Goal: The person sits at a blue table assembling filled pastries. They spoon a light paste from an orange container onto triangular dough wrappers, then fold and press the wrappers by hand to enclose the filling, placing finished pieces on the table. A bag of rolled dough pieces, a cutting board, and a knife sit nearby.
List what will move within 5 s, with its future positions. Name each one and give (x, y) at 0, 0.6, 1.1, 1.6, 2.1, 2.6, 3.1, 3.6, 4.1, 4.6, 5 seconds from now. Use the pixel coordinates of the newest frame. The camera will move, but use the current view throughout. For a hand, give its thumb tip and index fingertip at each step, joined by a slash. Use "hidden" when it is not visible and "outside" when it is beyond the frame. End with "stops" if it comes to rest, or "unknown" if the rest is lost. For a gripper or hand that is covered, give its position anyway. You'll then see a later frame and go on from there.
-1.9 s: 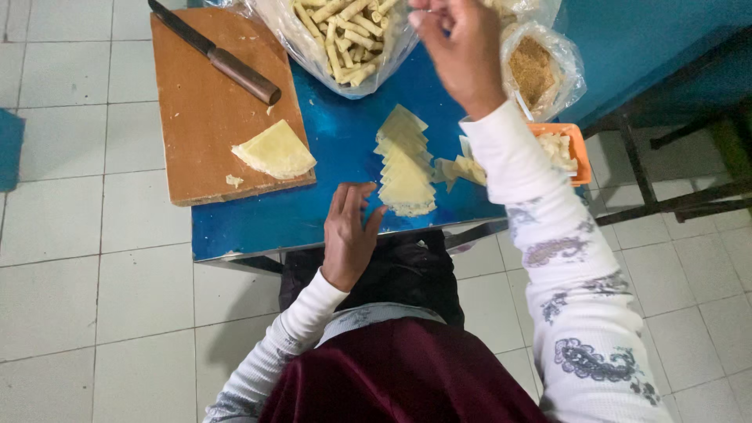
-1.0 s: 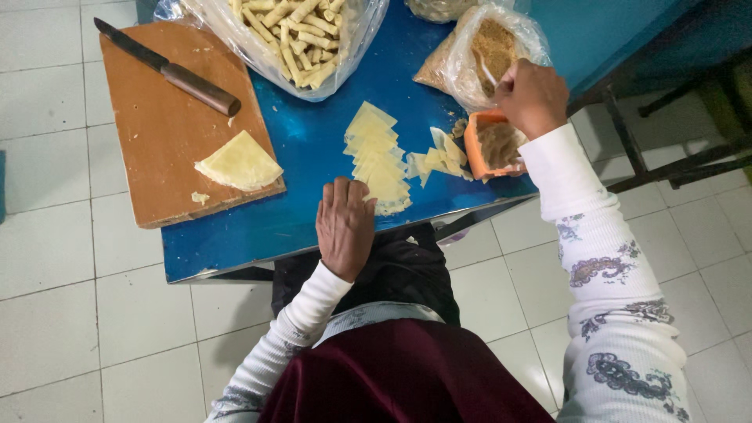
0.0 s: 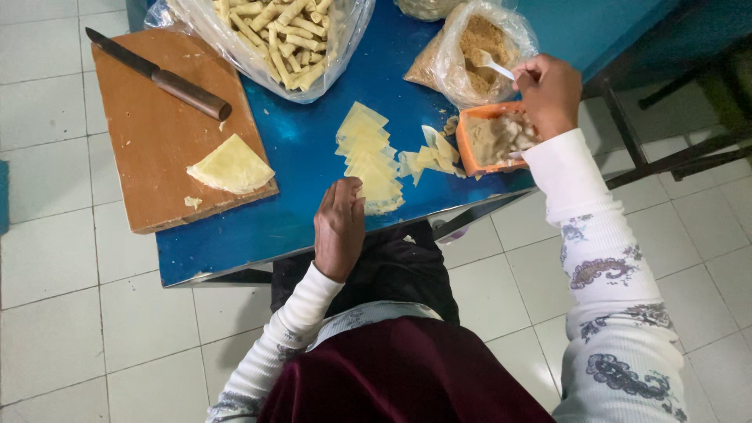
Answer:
white plastic spoon: (498, 68) (504, 81) (502, 90) (492, 100) (398, 186) (397, 193) (433, 162) (483, 69) (490, 81) stops
left hand: (361, 199)/(358, 184) (361, 199)/(356, 180) (362, 199)/(355, 181) (362, 201)/(354, 179) (363, 199)/(352, 177) (362, 199)/(360, 175) (369, 202)/(363, 177) (375, 210)/(373, 185) (375, 204)/(373, 190) (375, 208)/(374, 196) (370, 187)/(370, 187)
right hand: (519, 71)/(516, 70) (528, 85)/(530, 86) (525, 94)/(523, 94) (521, 110)/(517, 107) (426, 187)/(427, 182) (434, 202)/(426, 192) (469, 171)/(467, 169) (480, 111)/(475, 95) (405, 213)/(406, 191) (392, 196)/(387, 187) (388, 192)/(384, 184)

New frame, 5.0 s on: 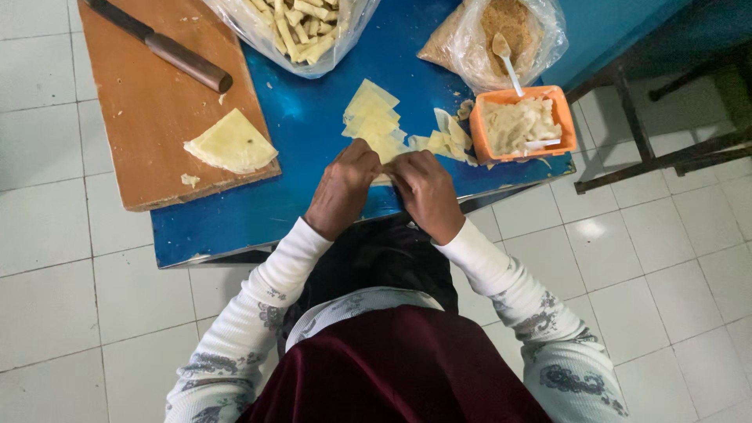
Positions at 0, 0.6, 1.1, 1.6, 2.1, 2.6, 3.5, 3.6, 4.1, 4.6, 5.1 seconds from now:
white plastic spoon: (508, 63) (508, 63) (508, 63) (508, 63) (508, 63) (505, 61) (502, 58) (517, 39) (508, 35) (504, 29) (502, 70)
triangular dough wrapper: (383, 177) (382, 175) (378, 172) (382, 166) (379, 149) hidden hidden hidden hidden hidden hidden
left hand: (374, 170)/(374, 170) (378, 176)/(374, 174) (378, 178)/(374, 171) (376, 189)/(373, 171) (385, 203)/(385, 173) (384, 200)/(390, 174) (380, 201)/(385, 174) (380, 201)/(384, 175) (378, 201)/(383, 176) (378, 200)/(383, 175) (361, 181)/(354, 170)
right hand: (392, 177)/(389, 167) (387, 176)/(389, 168) (389, 174)/(388, 164) (399, 171)/(384, 146) (386, 150)/(375, 113) outside (523, 69)/(529, 65) (537, 55)/(543, 52) (520, 43)/(521, 42) (509, 31)/(515, 27) (521, 90)/(523, 83)

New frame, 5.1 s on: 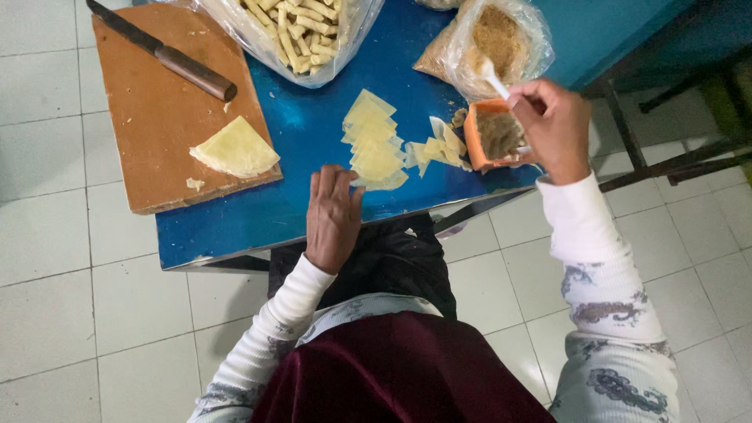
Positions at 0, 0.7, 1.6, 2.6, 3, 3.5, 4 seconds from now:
white plastic spoon: (495, 81) (403, 176) (400, 173) (501, 81) stops
left hand: (360, 188)/(353, 177) (354, 176)/(353, 175) (359, 179)/(352, 160) (375, 196)/(374, 168) (389, 195)/(390, 167) stops
right hand: (514, 100)/(515, 93) (427, 187)/(425, 179) (431, 184)/(421, 172) (407, 182)/(411, 170) (406, 182)/(408, 169) (417, 182)/(415, 166) (399, 184)/(397, 172)

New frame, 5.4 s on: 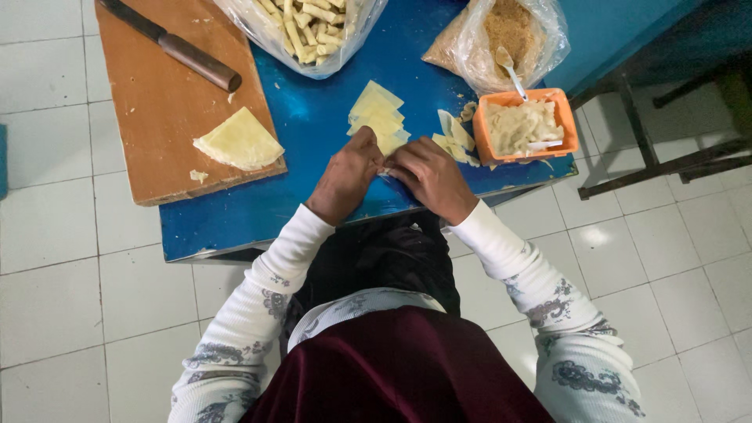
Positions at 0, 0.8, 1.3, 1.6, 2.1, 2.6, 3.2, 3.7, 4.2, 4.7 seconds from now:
triangular dough wrapper: (384, 169) (380, 165) (379, 164) (379, 164) (378, 164) (379, 163) (383, 160) (377, 162) (381, 153) (377, 142)
left hand: (382, 165)/(379, 162) (367, 163)/(377, 159) (365, 158)/(373, 151) (378, 173)/(369, 155) (368, 171)/(369, 158) (357, 173)/(360, 170) (368, 173)/(371, 164) (361, 175)/(363, 160) (364, 199)/(379, 171) (383, 199)/(383, 179)
right hand: (390, 173)/(394, 163) (391, 165)/(391, 157) (392, 164)/(389, 156) (391, 163)/(390, 155) (390, 162)/(389, 156) (392, 163)/(389, 155) (391, 162)/(390, 153) (390, 163)/(389, 156) (399, 163)/(384, 136) (387, 145)/(372, 107)

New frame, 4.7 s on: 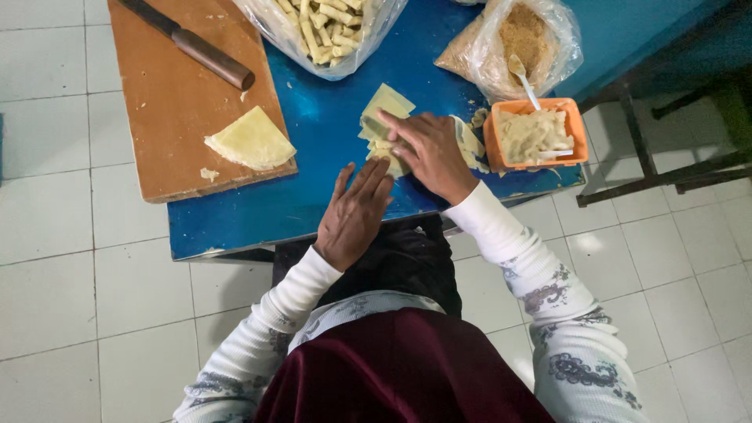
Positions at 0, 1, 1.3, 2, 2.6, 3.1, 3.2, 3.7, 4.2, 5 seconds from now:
white plastic spoon: (525, 82) (525, 82) (518, 76) (525, 77) (529, 82) (528, 81) (525, 84) (530, 78) (422, 145) (410, 161)
left hand: (388, 201)/(389, 181) (389, 184)/(389, 166) (377, 181)/(375, 163) (369, 173)/(358, 164) (367, 170)/(357, 163) (369, 162)/(365, 161) (368, 163)/(366, 164) (368, 166)/(365, 154) (371, 166)/(365, 152) (374, 162)/(372, 146)
right hand: (394, 147)/(381, 109) (529, 69)/(537, 72) (529, 90)/(530, 90) (535, 85)/(537, 80) (543, 93)/(543, 88) (543, 92)/(543, 89) (544, 92)/(543, 88) (552, 91)/(547, 90) (449, 142)/(444, 141) (444, 168)/(438, 159)

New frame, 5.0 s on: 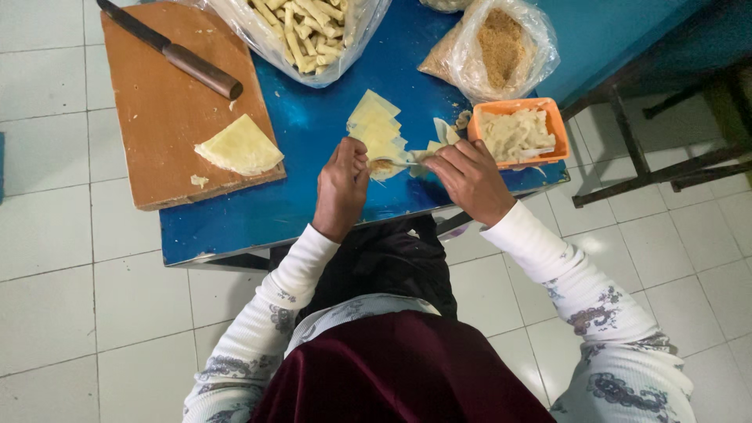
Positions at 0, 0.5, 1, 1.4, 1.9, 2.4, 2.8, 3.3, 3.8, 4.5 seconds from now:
white plastic spoon: (399, 165) (496, 80) (497, 71) stops
triangular dough wrapper: (383, 167) (386, 165) (386, 166) (384, 167) (382, 167) (380, 161) (377, 166) (379, 161) (374, 159) (380, 139)
left hand: (365, 167)/(362, 152) (375, 180)/(369, 156) (375, 178)/(373, 155) (374, 176)/(375, 156) (382, 188)/(376, 163) (372, 159)/(371, 157) (375, 172)/(374, 162) (374, 159)/(371, 157) (374, 165)/(374, 155) (380, 194)/(379, 164)
right hand: (434, 171)/(428, 162) (524, 97)/(521, 97) (406, 168)/(406, 157) (404, 166)/(400, 160) (394, 166)/(397, 161) (387, 156)/(386, 150) (387, 168)/(385, 157) (383, 160)/(384, 153) (382, 162)/(384, 152) (395, 141)/(371, 115)

